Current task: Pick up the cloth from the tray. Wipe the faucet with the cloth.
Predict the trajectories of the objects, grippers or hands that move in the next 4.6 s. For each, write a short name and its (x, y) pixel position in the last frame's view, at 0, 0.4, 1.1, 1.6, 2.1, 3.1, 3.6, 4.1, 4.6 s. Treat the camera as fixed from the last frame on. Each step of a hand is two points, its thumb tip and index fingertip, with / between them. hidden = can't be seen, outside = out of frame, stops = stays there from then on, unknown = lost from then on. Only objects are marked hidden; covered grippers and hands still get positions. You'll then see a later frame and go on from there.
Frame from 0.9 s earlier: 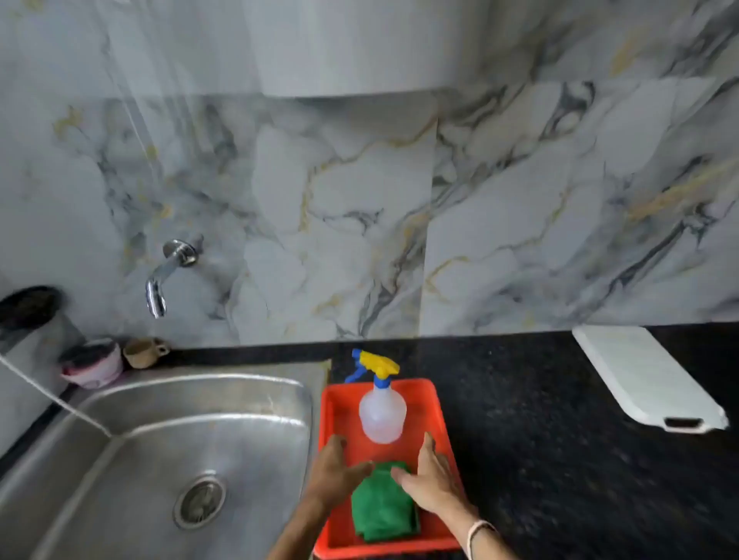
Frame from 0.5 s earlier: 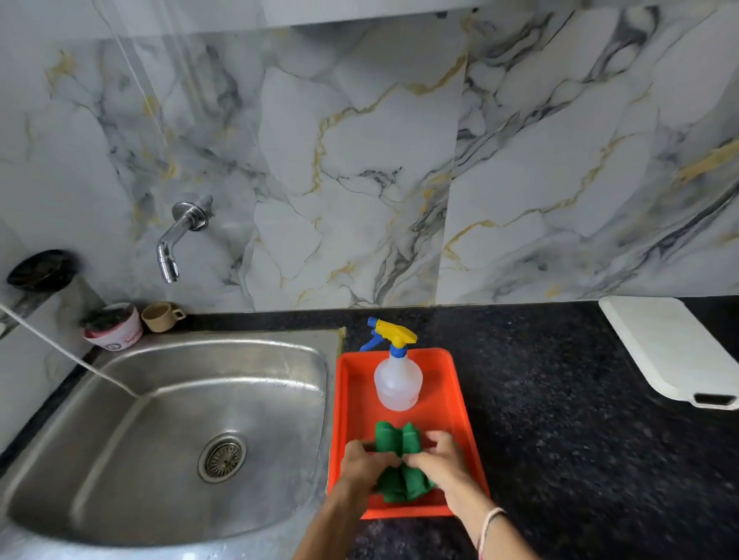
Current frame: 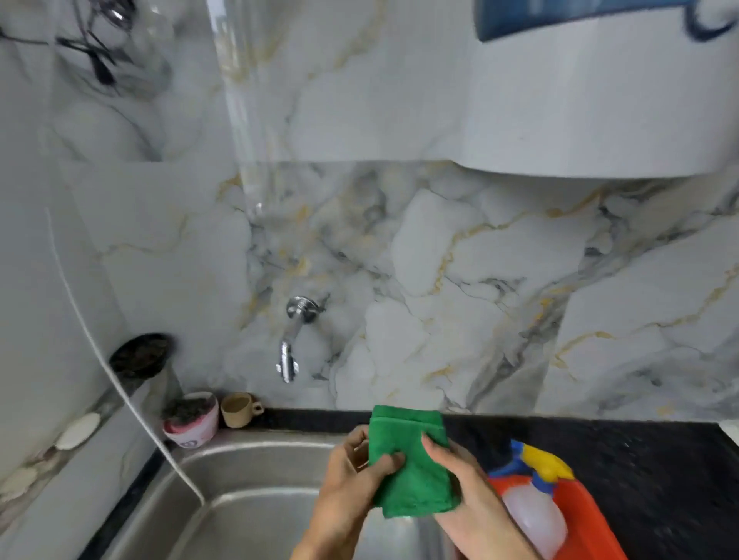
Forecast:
green cloth: (410, 460) (331, 321) (316, 329) (274, 330) (319, 304) (282, 359) (320, 380) (279, 363) (292, 338)
left hand: (406, 467)/(395, 445) (254, 272)/(243, 252) (266, 259)/(261, 229) stops
right hand: (416, 444)/(397, 433) (341, 320)/(346, 307) (322, 342)/(316, 321) (291, 329)/(273, 326) (326, 312)/(323, 289) (271, 380)/(267, 352) (330, 369)/(310, 369) (296, 340)/(266, 352) (282, 348)/(295, 318)

